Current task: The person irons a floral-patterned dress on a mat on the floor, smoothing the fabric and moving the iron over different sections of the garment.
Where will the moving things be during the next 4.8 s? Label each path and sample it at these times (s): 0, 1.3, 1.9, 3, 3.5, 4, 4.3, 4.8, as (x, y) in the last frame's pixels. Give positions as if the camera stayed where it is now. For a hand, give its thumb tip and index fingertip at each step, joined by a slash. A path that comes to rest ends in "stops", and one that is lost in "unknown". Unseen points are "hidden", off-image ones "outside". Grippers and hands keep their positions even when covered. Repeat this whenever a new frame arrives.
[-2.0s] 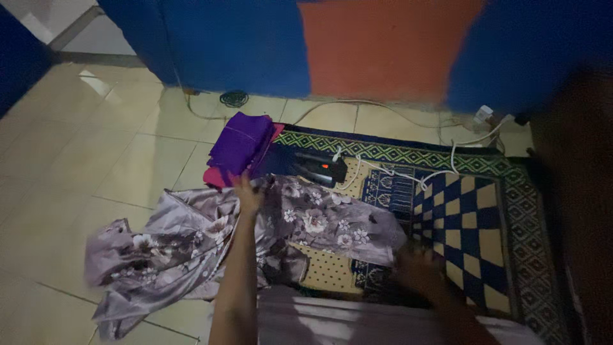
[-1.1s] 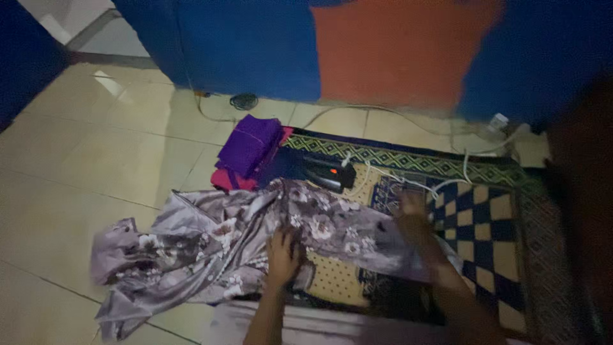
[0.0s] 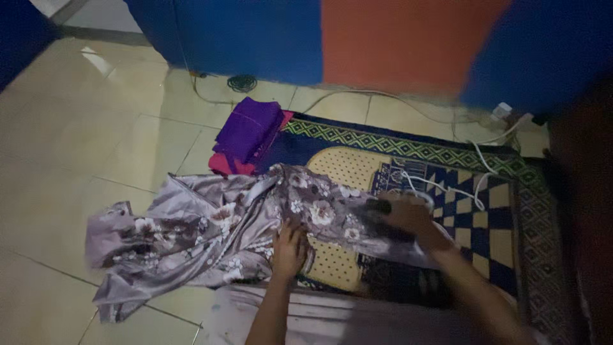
black electric iron: (391, 215) (378, 250) (380, 247) (387, 219) (392, 229) (387, 222) (389, 237) (387, 218)
left hand: (302, 244)/(304, 229) (320, 258)/(317, 241) (347, 274)/(345, 246) (333, 249)/(323, 229) stops
right hand: (373, 217)/(381, 196) (363, 251)/(380, 243) (365, 249)/(381, 239) (373, 203)/(392, 203) (378, 211)/(396, 213) (378, 207)/(396, 200) (381, 225)/(397, 226) (372, 205)/(392, 202)

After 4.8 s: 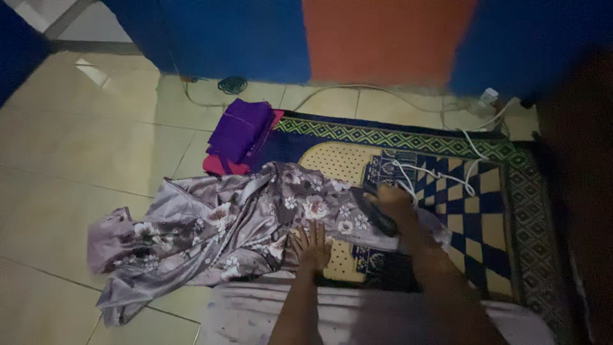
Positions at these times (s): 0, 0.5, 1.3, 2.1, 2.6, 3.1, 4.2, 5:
black electric iron: (379, 209) (397, 225) (406, 238) (401, 242) (402, 205) (399, 239) (380, 219) (366, 218)
right hand: (363, 197)/(383, 193) (388, 229)/(398, 210) (394, 247)/(396, 223) (391, 251)/(395, 234) (387, 199)/(405, 186) (388, 249)/(390, 223) (366, 217)/(380, 203) (355, 211)/(365, 200)

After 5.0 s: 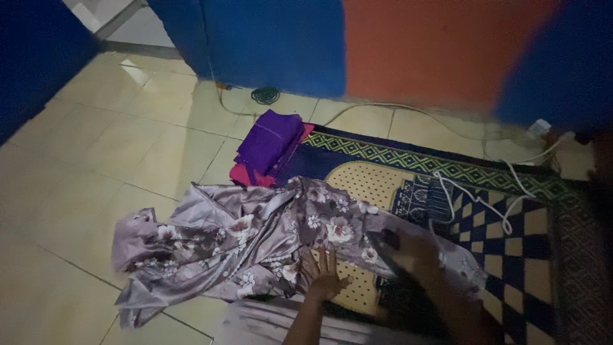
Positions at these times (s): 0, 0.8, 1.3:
black electric iron: (392, 252) (383, 243) (373, 228)
left hand: (355, 279)/(332, 248) (353, 301)/(332, 250) (351, 299)/(329, 250)
right hand: (380, 242)/(392, 231) (376, 227)/(392, 221) (368, 213)/(370, 203)

